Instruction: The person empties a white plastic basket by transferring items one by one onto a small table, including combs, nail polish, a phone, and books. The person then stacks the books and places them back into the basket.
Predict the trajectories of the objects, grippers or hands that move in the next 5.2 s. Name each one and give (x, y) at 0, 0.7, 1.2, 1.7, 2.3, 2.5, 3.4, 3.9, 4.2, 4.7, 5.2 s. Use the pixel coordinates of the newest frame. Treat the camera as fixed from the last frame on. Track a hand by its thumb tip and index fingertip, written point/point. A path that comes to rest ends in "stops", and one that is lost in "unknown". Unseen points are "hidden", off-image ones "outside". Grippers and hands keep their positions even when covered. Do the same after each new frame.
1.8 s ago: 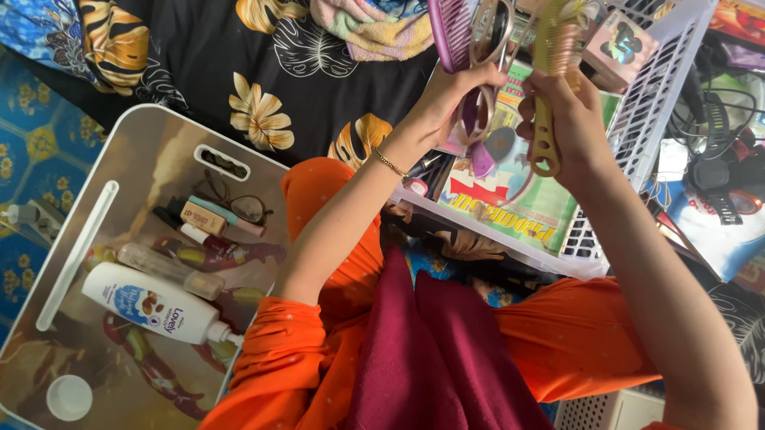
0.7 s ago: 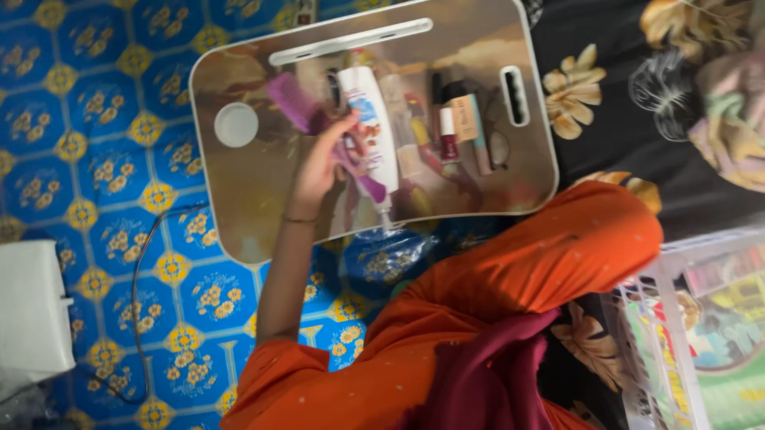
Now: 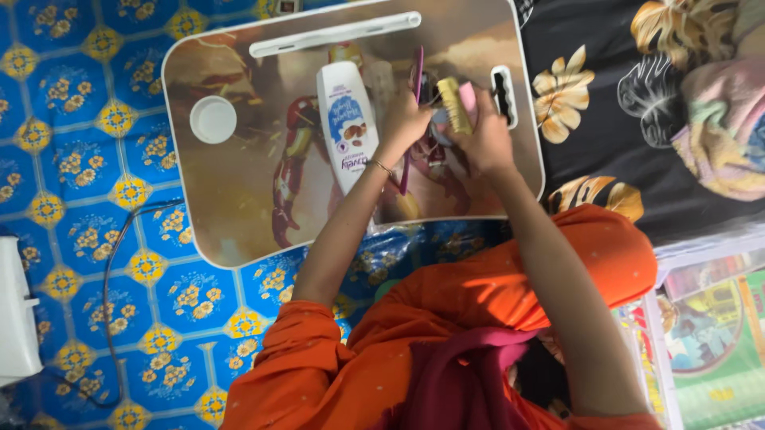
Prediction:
purple comb bunched with scissors: (414, 117) (421, 132) (437, 94) outside stops
yellow and pink combs: (457, 107) (450, 116) (441, 104) (446, 120) stops
long flat black case: hidden hidden hidden hidden hidden (741, 285) (742, 302) (755, 392) outside outside outside
black cosmetic tube and blue pen: hidden hidden hidden hidden hidden hidden (695, 333) (695, 333) (695, 333) (694, 326) outside
left hand: (431, 107)/(416, 92) (420, 109)/(394, 76) (431, 122)/(410, 76) (436, 112)/(414, 61) outside outside (705, 298)/(756, 278) (719, 377)/(729, 383) (663, 302)/(654, 287) (667, 316)/(644, 302) outside
right hand: (440, 133)/(471, 93) (458, 135)/(473, 96) (445, 125)/(447, 88) (439, 123)/(466, 69) (727, 316)/outside outside (755, 366)/(759, 352) outside/(760, 377) outside outside outside

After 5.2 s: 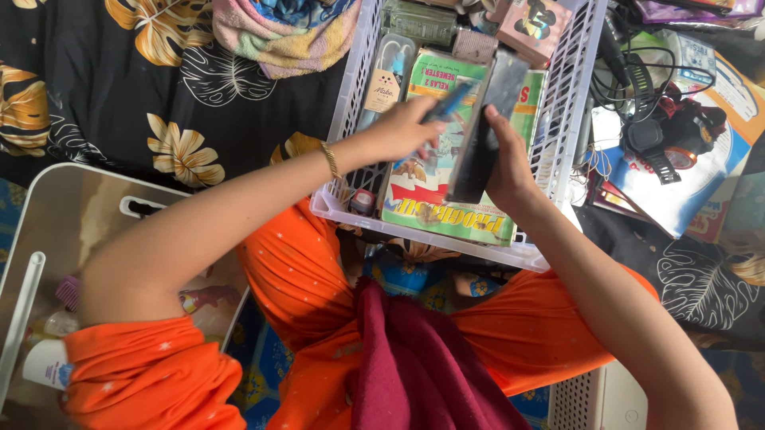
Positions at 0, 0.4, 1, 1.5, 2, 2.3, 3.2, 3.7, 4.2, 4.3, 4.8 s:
long flat black case: (489, 127) (504, 115) (570, 114) (629, 111) (627, 111) (617, 108) (241, 172) (88, 278) (52, 344) (62, 340) (77, 332)
black cosmetic tube and blue pen: (445, 110) (451, 141) (509, 119) (571, 91) (565, 105) (556, 105) (221, 235) (107, 334) (70, 414) (50, 402) (54, 390)
small round pink-lidded jar: (362, 202) (362, 202) (359, 193) hidden hidden hidden hidden hidden (13, 386) stops
pale pink patterned roll: (473, 47) (473, 47) (473, 47) (468, 53) (459, 54) (425, 38) (88, 266) (90, 242) stops
left hand: (438, 131)/(435, 127) (464, 131)/(455, 99) (350, 213)/(356, 199) (481, 51)/(448, 59) (479, 63)/(451, 28) (433, 74)/(413, 12) (100, 287)/(33, 265) (46, 319)/(36, 320) (83, 400)/(96, 386) (84, 406)/(87, 403) (97, 385)/(55, 405)
right hand: (492, 111)/(476, 117) (525, 94)/(484, 102) (594, 90)/(564, 95) (664, 90)/(625, 88) (654, 92)/(624, 95) (644, 86)/(611, 88) (254, 134)/(248, 157) (86, 244)/(96, 251) (45, 329)/(58, 318) (51, 329)/(60, 319) (66, 324)/(83, 316)

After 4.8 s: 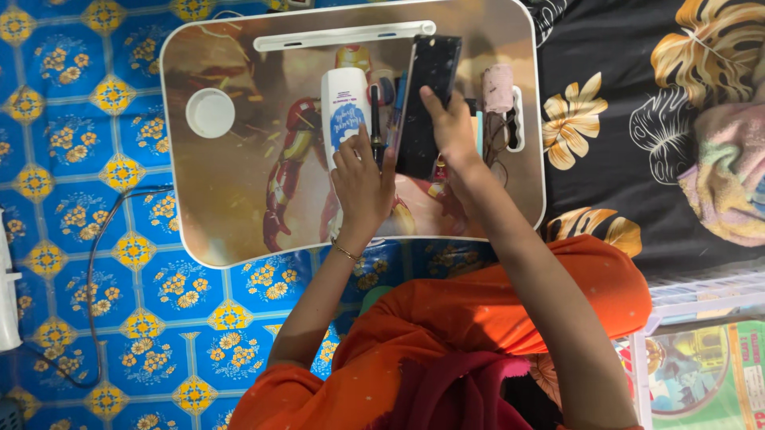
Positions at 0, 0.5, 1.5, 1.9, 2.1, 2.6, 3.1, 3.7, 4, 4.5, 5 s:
long flat black case: (427, 107) (402, 113) (418, 98) stops
grey flower hair clip: outside outside outside outside outside (748, 331) stops
left hand: (393, 153)/(361, 124) (412, 155)/(380, 114) outside (763, 310)/outside outside outside outside outside outside outside outside
right hand: (424, 92)/(422, 95) (399, 109)/(427, 75) outside outside outside outside outside outside outside outside outside

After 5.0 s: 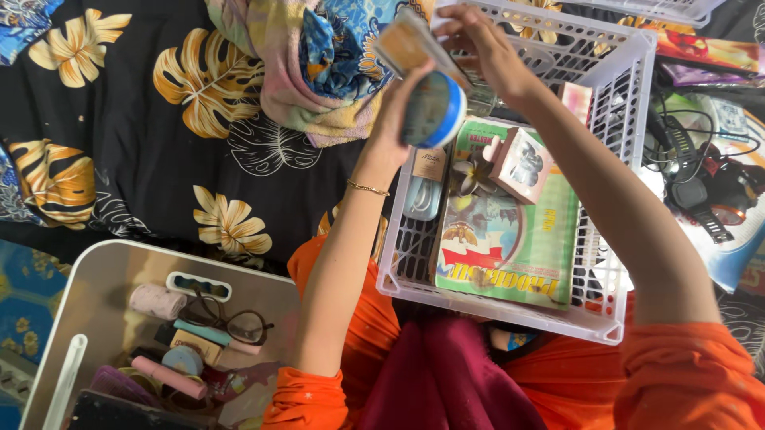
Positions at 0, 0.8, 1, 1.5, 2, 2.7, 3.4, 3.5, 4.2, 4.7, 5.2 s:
round blue jar: (433, 110) (431, 118) (432, 122) (418, 121) outside outside outside stops
flat clear case with orange insert: (415, 50) (417, 60) (416, 67) (384, 65) outside outside outside stops
dark red OMG box: (575, 103) (577, 115) (577, 111) (570, 107) (270, 194) outside outside outside outside outside outside
left hand: (419, 70)/(428, 67) (424, 69)/(433, 77) (423, 75)/(429, 88) (391, 73)/(407, 78) outside outside outside outside outside outside (233, 419)/(184, 428)
right hand: (471, 30)/(447, 28) (543, 115)/(570, 82) (536, 121)/(566, 89) (544, 130)/(563, 86) (311, 217)/(288, 183) outside outside outside outside outside (301, 325)/(286, 291)

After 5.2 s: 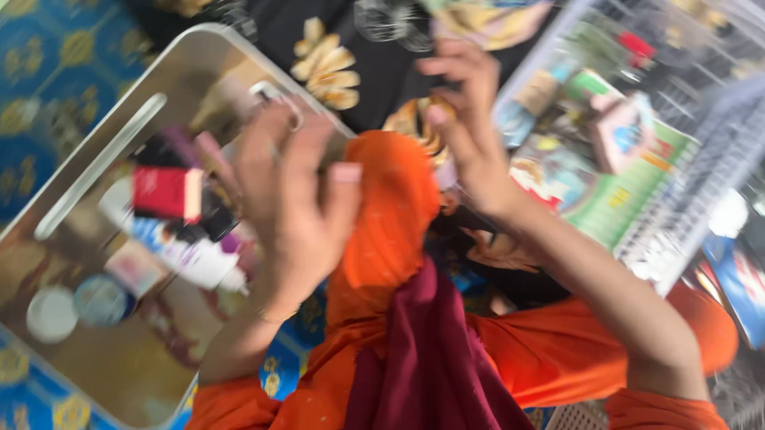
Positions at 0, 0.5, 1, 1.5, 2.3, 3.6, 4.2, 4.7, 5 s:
grey flower hair clip: hidden hidden (558, 151) (656, 103) outside outside outside (186, 67) (192, 79)
pink box with cartoon window: (622, 134) (613, 131) (633, 129) (637, 97) outside outside outside (189, 86) (192, 95)
pair of glass perfume bottles, one red-capped: (604, 54) (604, 54) (604, 54) (604, 54) (604, 54) (639, 35) (667, 136) (606, 101) (561, 74)
left hand: (343, 165)/(318, 127) (582, 130)/(612, 80) (563, 146)/(579, 105) (674, 112)/(656, 93) outside outside outside (172, 62)/(176, 65) (176, 64)/(156, 69)
right hand: (432, 120)/(433, 80) (624, 150)/(696, 83) (661, 142)/(683, 130) (699, 114)/(677, 97) (655, 134)/(665, 119) (635, 79)/outside (676, 127)/(679, 103) unknown

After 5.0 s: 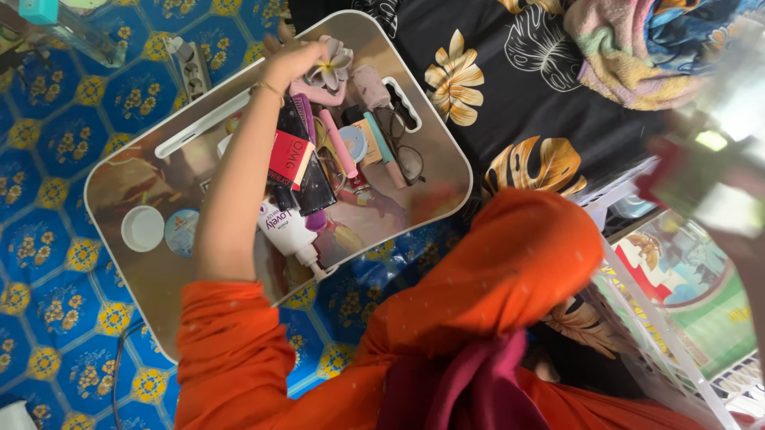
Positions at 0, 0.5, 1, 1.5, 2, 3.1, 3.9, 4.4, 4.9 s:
pair of glass perfume bottles, one red-capped: (705, 173) (428, 95) (399, 112) (398, 110) (398, 122) stops
clear case with blue cable: (682, 174) (682, 174) (682, 174) (682, 174) (682, 174) (732, 170) (714, 182) (705, 184) (715, 184)
left hand: (324, 50)/(307, 49) (413, 146)/(398, 86) (393, 162)/(380, 75) (396, 164)/(385, 86) (428, 164)/(431, 84) (706, 201)/(744, 170) (722, 204)/(725, 184) (713, 196)/(713, 176) (704, 205)/(720, 152)
right hand: (718, 177)/(674, 162) (411, 121)/(441, 45) (396, 147)/(397, 75) (383, 150)/(412, 72) (412, 146)/(438, 71) outside outside outside outside

